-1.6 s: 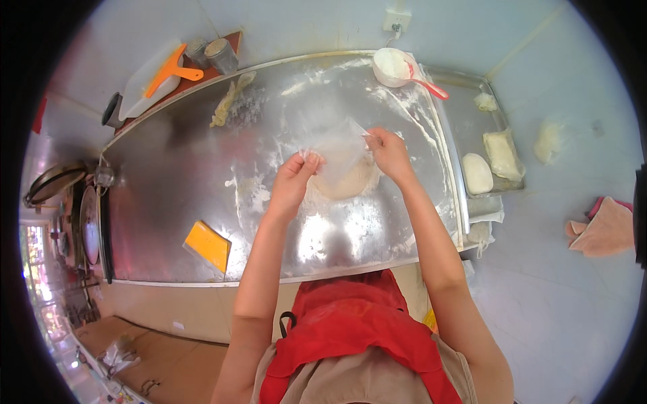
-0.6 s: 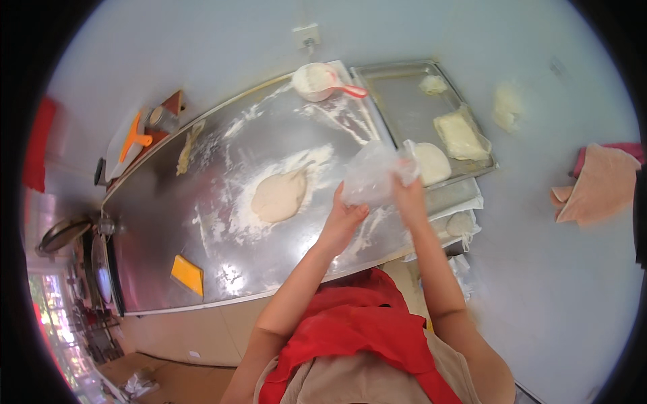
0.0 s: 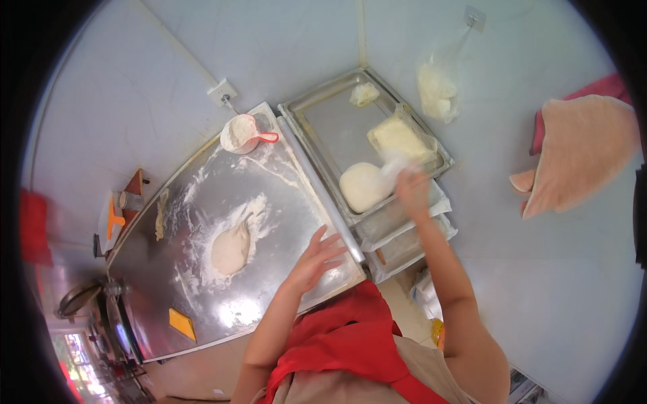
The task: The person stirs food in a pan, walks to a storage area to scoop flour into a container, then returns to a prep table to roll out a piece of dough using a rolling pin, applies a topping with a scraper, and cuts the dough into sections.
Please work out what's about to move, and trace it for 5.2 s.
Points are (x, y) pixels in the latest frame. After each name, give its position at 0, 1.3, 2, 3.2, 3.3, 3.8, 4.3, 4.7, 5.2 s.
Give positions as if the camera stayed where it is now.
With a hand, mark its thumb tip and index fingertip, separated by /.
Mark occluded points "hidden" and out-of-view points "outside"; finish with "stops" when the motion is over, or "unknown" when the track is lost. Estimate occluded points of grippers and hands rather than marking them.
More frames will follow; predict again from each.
large round piece of dough: (231, 250) (231, 250) (231, 253) (235, 259) (235, 259) (233, 263) (236, 257) (240, 269) (209, 245)
left hand: (330, 249)/(327, 235) (219, 312)/(207, 311) (223, 256)/(214, 246) (218, 289)/(218, 284) (217, 287)/(217, 282) (210, 289)/(211, 284) (222, 265)/(217, 257) (227, 276)/(229, 259) (204, 262)/(202, 245)
right hand: (392, 178)/(393, 173) (306, 225)/(308, 205) (233, 243)/(233, 229) (229, 151)/(235, 148) (225, 196)/(229, 193) (228, 259)/(219, 245) (242, 250)/(239, 230) (242, 266)/(241, 254) (214, 247)/(210, 236)

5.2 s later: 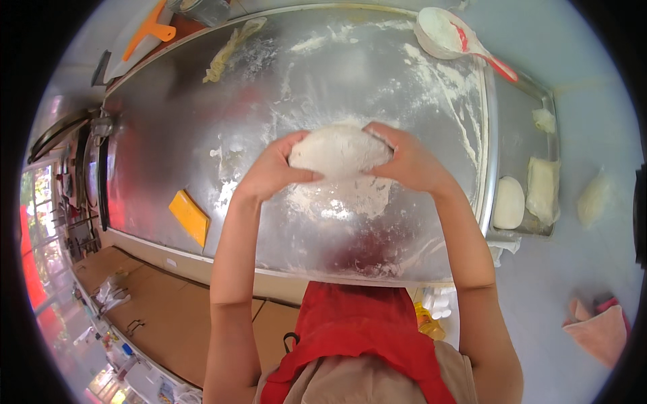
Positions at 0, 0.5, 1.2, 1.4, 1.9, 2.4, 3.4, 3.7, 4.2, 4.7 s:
large round piece of dough: (341, 153) (351, 169) (351, 185) (348, 183) (341, 174) stops
long metal rolling pin: (492, 165) (492, 165) (492, 165) (492, 165) (492, 165) (492, 165) (492, 154) (477, 181) (334, 164) (418, 135)
left hand: (319, 176)/(324, 142) (319, 196)/(328, 183) (361, 176)/(342, 144) (361, 166)/(342, 136) (336, 169)/(317, 139) (342, 185)/(327, 154) (334, 161)/(322, 131) (327, 170)/(314, 142) (337, 169)/(348, 139) (455, 114)/(466, 89)
right hand: (369, 175)/(360, 145) (384, 207)/(380, 190) (353, 178)/(352, 160) (354, 166)/(353, 148) (363, 179)/(378, 148) (335, 221)/(346, 190) (474, 230)/(482, 230) (447, 263)/(455, 266) (365, 245)/(376, 239) (426, 214)/(440, 207)

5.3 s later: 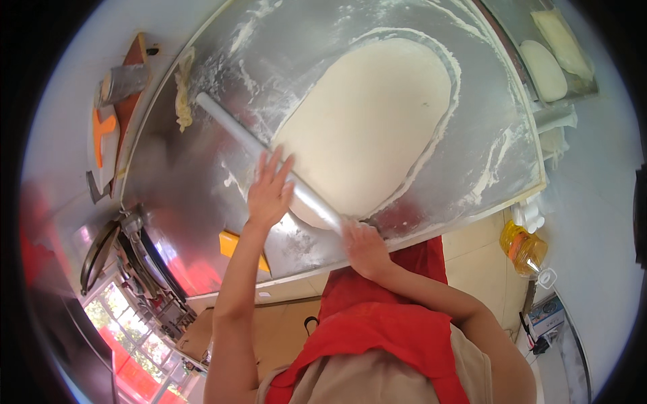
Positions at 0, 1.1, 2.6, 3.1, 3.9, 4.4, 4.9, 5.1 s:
long metal rolling pin: (276, 165) (311, 91) (325, 196) (312, 89) (324, 61) (236, 167) (367, 148) (336, 125)
left hand: (291, 183)/(288, 157) (235, 145)/(210, 145) (287, 210)/(272, 193) (388, 70)/(362, 34) (376, 82)/(371, 58) (266, 187)/(262, 165) (329, 223)/(307, 210) (291, 189)/(263, 187)
right hand: (344, 243)/(344, 220) (337, 17)/outside (454, 200)/(456, 181) (424, 173)/(420, 139) (415, 146)/(414, 109) (315, 220)/(300, 194) (439, 82)/(418, 61) (370, 48)/(355, 25)

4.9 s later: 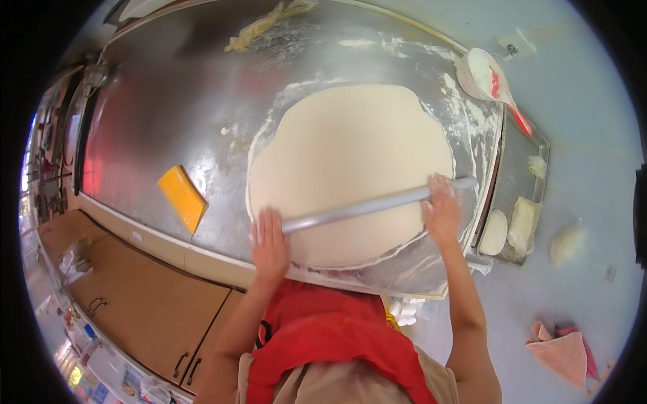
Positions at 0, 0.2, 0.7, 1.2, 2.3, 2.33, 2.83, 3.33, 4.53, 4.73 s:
long metal rolling pin: (366, 207) (360, 177) (347, 127) (348, 180) (491, 179) (492, 178) (495, 186) stops
wide orange brush with handle: outside outside outside outside outside outside outside outside outside (220, 38)
left hand: (283, 231)/(275, 210) (275, 183)/(255, 163) (259, 130)/(243, 110) (268, 188)/(258, 165) (306, 270)/(305, 260) (302, 270)/(302, 260) (237, 252)/(233, 244) (172, 226)/(168, 218) (172, 216)/(170, 208) (177, 228)/(175, 221)
right hand: (433, 200)/(435, 179) (416, 144)/(425, 123) (398, 103)/(408, 84) (410, 180)/(422, 162) (468, 233)/(472, 235) (468, 230)/(472, 231) (456, 189)/(475, 176) outside unknown

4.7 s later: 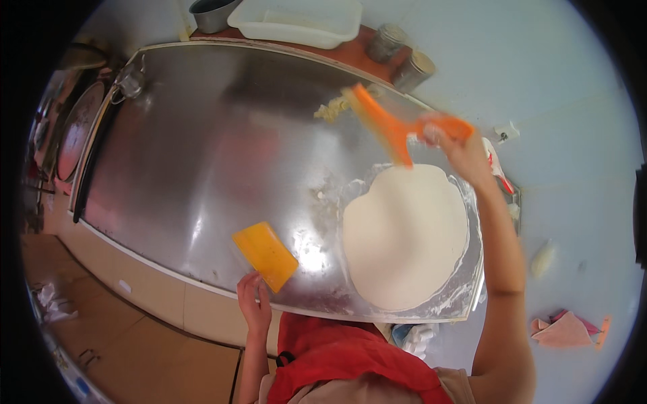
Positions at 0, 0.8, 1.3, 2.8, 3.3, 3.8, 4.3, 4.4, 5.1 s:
wide orange brush with handle: (398, 128) (435, 264) (459, 218) (318, 17) (309, 23) stops
metal seasoning shaker: (413, 71) (413, 71) (413, 71) (413, 71) (423, 76) (409, 191) (439, 219) (426, 257) (466, 267)
left hand: (261, 285)/(260, 278) (336, 336)/(336, 328) (320, 354)/(316, 348) (256, 288)/(255, 281) (251, 279)/(252, 270) (271, 276)/(274, 269) (311, 303)/(314, 296) (322, 308)/(325, 300) (337, 310)/(340, 302)
right hand: (427, 129)/(421, 121) (446, 270)/(441, 265) (472, 215)/(469, 211) (326, 21)/(335, 21) (419, 72)/(436, 76) (391, 218)/(397, 195) (418, 243)/(423, 219) (421, 255)/(424, 230) (454, 269)/(458, 251)

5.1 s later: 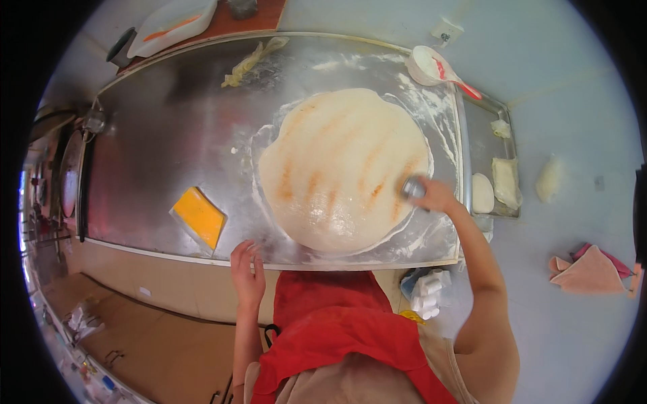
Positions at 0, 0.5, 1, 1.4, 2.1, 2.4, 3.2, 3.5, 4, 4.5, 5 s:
metal seasoning shaker: (416, 189) (306, 141) (246, 12) (227, 27) hidden hidden hidden hidden hidden hidden hidden
yellow dough scraper: (199, 217) (196, 210) (213, 219) (221, 206) (258, 139) (237, 113) (347, 33) (397, 103) (414, 55) (411, 155) (397, 197)
left hand: (256, 257)/(256, 248) (213, 223)/(206, 211) (200, 202)/(193, 190) (205, 210)/(200, 198) (199, 245)/(198, 242) (212, 234)/(212, 230) (240, 221)/(241, 217) (242, 216)/(243, 213) (271, 222)/(273, 220) (295, 222)/(296, 219) (306, 225)/(306, 220)
right hand: (409, 196)/(415, 174) (321, 153)/(329, 129) (265, 28)/(286, 17) (242, 212)/(235, 198) (275, 147)/(278, 135) (250, 121)/(255, 111) (344, 41)/(365, 38) (399, 99)/(418, 92) (415, 72)/(428, 64) (445, 164)/(421, 149) (428, 212)/(412, 191)

